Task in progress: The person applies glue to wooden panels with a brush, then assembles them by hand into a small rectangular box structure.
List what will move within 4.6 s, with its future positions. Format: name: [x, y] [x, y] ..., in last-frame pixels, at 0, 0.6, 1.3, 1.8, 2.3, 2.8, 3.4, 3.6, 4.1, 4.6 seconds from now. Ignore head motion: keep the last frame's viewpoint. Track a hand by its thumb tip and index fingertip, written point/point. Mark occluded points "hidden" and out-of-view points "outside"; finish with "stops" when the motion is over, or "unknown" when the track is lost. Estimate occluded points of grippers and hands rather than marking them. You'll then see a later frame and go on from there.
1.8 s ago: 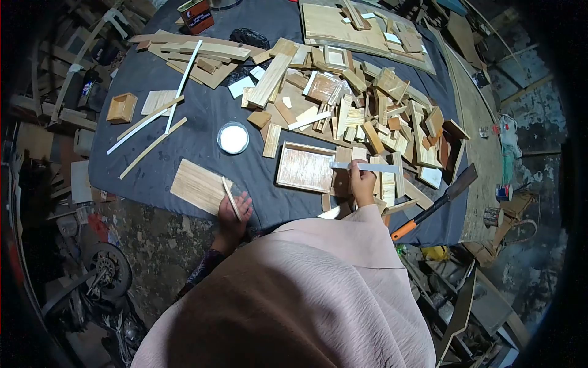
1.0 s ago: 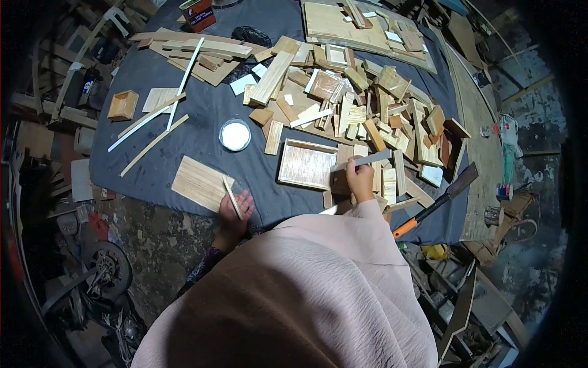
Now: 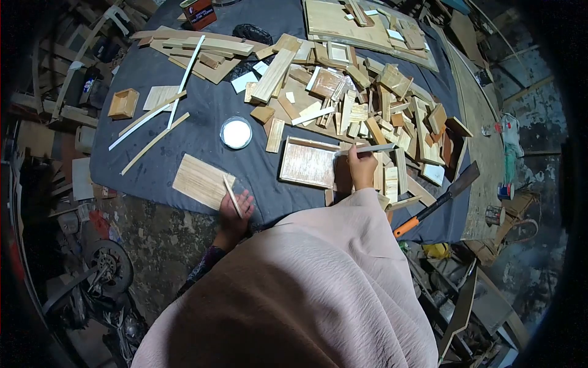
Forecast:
flat wooden glue stick: [366, 149] [363, 149] [362, 163] [292, 140] [272, 135] [361, 167] [373, 170] stops
small rectangular wooden panel: [232, 197] [231, 196] [234, 193] [237, 191] [217, 191] [226, 184] [241, 190] [245, 193] [250, 194] [250, 192]
left hand: [227, 195]/[240, 196] [226, 193]/[237, 196] [230, 193]/[240, 195] [229, 191]/[235, 190] [214, 192]/[217, 190] [221, 185]/[226, 184] [237, 191]/[240, 190] [240, 194]/[242, 195] [244, 194]/[249, 192] [244, 194]/[248, 193]
right hand: [354, 146]/[352, 150] [353, 144]/[354, 148] [350, 159]/[349, 162] [275, 139]/[275, 136] [265, 128]/[263, 130] [362, 161]/[356, 162] [362, 166]/[359, 167] [360, 169]/[359, 170] [360, 167]/[359, 168] [364, 164]/[363, 165]

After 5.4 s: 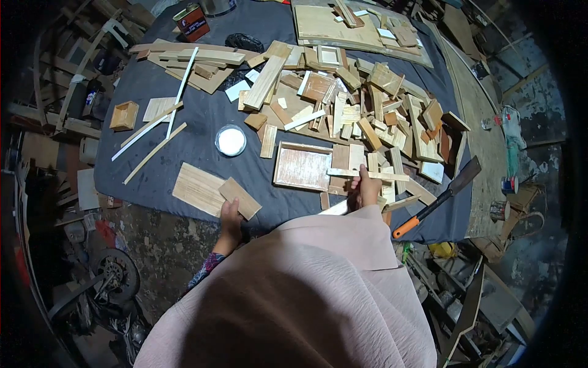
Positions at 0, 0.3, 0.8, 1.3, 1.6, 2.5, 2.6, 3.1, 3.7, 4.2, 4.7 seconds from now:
flat wooden glue stick: [368, 175] [367, 177] [367, 178] [367, 174] [287, 142] [291, 150] [342, 162] [365, 180] [366, 174] [366, 171] [364, 163]
small rectangular wooden panel: [240, 199] [241, 197] [242, 199] [239, 200] [224, 202] [206, 203] [209, 203] [222, 205] [231, 210] [236, 207] [237, 204]
left hand: [236, 199]/[238, 199] [235, 198]/[238, 197] [236, 200]/[242, 200] [234, 201]/[237, 198] [221, 202]/[224, 204] [203, 204]/[206, 202] [204, 204]/[209, 204] [217, 206]/[221, 201] [227, 210]/[231, 209] [231, 208]/[234, 207] [231, 205]/[235, 205]
right hand: [361, 166]/[360, 171] [358, 168]/[357, 174] [358, 170]/[358, 175] [365, 166]/[359, 173] [275, 139]/[273, 142] [300, 149]/[296, 153] [349, 159]/[344, 166] [359, 175]/[357, 178] [357, 172]/[355, 178] [353, 171]/[352, 180] [353, 162]/[351, 171]

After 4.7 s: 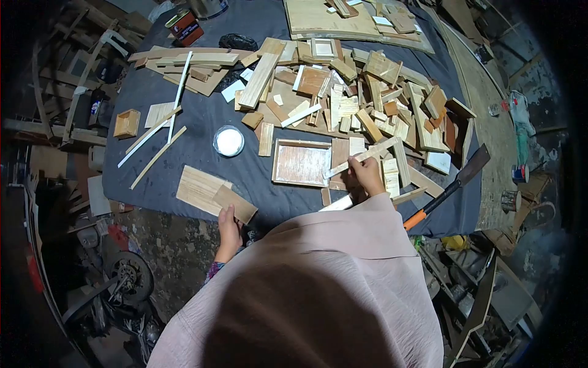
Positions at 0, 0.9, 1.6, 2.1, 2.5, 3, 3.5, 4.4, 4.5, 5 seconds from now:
flat wooden glue stick: [363, 156] [361, 148] [360, 161] [362, 158] [366, 145] [364, 157] [311, 129] [256, 156] [257, 156] [244, 163]
small rectangular wooden panel: [235, 204] [236, 205] [236, 207] [237, 204] [237, 206] [235, 207] [235, 196] [231, 188] [236, 187] [217, 186]
left hand: [230, 205]/[233, 205] [231, 206]/[234, 205] [232, 208]/[235, 207] [232, 205]/[236, 204] [232, 208]/[235, 206] [230, 209]/[234, 205] [229, 198]/[234, 197] [228, 190]/[230, 196] [231, 187]/[236, 189] [211, 186]/[218, 183]
right hand: [351, 156]/[351, 166] [351, 148]/[350, 158] [351, 162]/[351, 171] [353, 157]/[352, 166] [356, 142]/[354, 149] [353, 157]/[352, 164] [287, 130]/[286, 131] [252, 177]/[255, 170] [253, 175]/[257, 169] [240, 182]/[248, 167]

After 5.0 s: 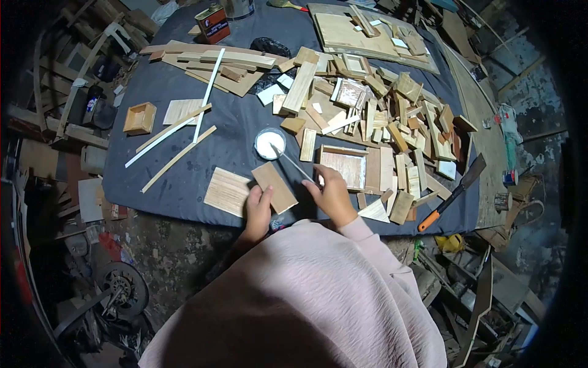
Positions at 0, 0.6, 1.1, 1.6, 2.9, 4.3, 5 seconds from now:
small rectangular wooden panel: [274, 188] [407, 182] [392, 169] [373, 167] [370, 169] [371, 206] [376, 174]
left hand: [269, 187]/[274, 185] [401, 207]/[400, 198] [355, 199]/[352, 204] [343, 203]/[341, 212] [340, 201]/[339, 213] [363, 200]/[365, 201] [341, 208]/[339, 216]
right hand: [309, 182]/[317, 168] [407, 195]/[406, 191] [398, 166]/[397, 170] [377, 164]/[380, 169] [371, 165]/[376, 171] [390, 203]/[390, 197] [379, 176]/[382, 179]

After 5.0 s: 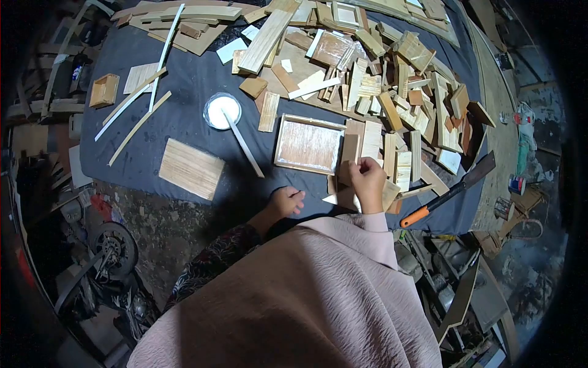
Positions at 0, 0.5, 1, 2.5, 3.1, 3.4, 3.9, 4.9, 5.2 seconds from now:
small rectangular wooden panel: [350, 159] [342, 153] [341, 152] [340, 152] [340, 152] [342, 152] [342, 151] [346, 157] [349, 158]
left hand: [305, 192]/[303, 200] [303, 187]/[300, 200] [303, 187]/[300, 200] [301, 183]/[299, 191] [298, 182]/[298, 190] [299, 182]/[298, 190] [299, 182]/[298, 191] [323, 182]/[322, 172] [326, 181]/[326, 172]
right hand: [353, 163]/[358, 166] [343, 157]/[349, 161] [341, 156]/[346, 159] [339, 165]/[343, 169] [342, 165]/[345, 170] [350, 159]/[352, 165] [342, 164]/[346, 168] [333, 189]/[341, 188] [346, 192]/[352, 192]

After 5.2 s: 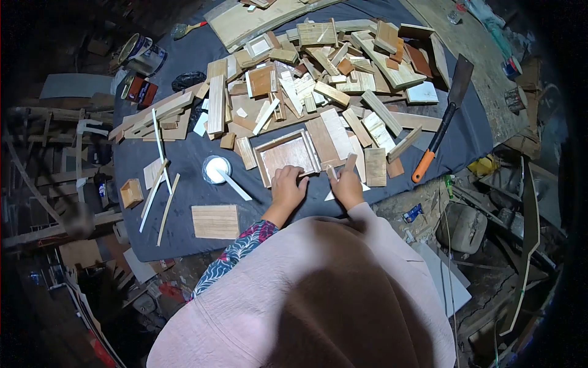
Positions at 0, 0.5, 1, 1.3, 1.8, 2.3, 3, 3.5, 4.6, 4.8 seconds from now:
left hand: [305, 179]/[301, 172] [308, 176]/[306, 172] [307, 175]/[306, 172] [308, 175]/[305, 171] [292, 135]/[289, 127] [299, 134]/[297, 129] [300, 164]/[298, 154] [305, 174]/[303, 171] unknown
right hand: [333, 179]/[340, 177] [322, 173]/[323, 173] [317, 164]/[321, 164] [312, 162]/[317, 159] [322, 172]/[324, 162] [319, 174]/[322, 170] [322, 156]/[325, 154] [310, 159]/[316, 159] stops

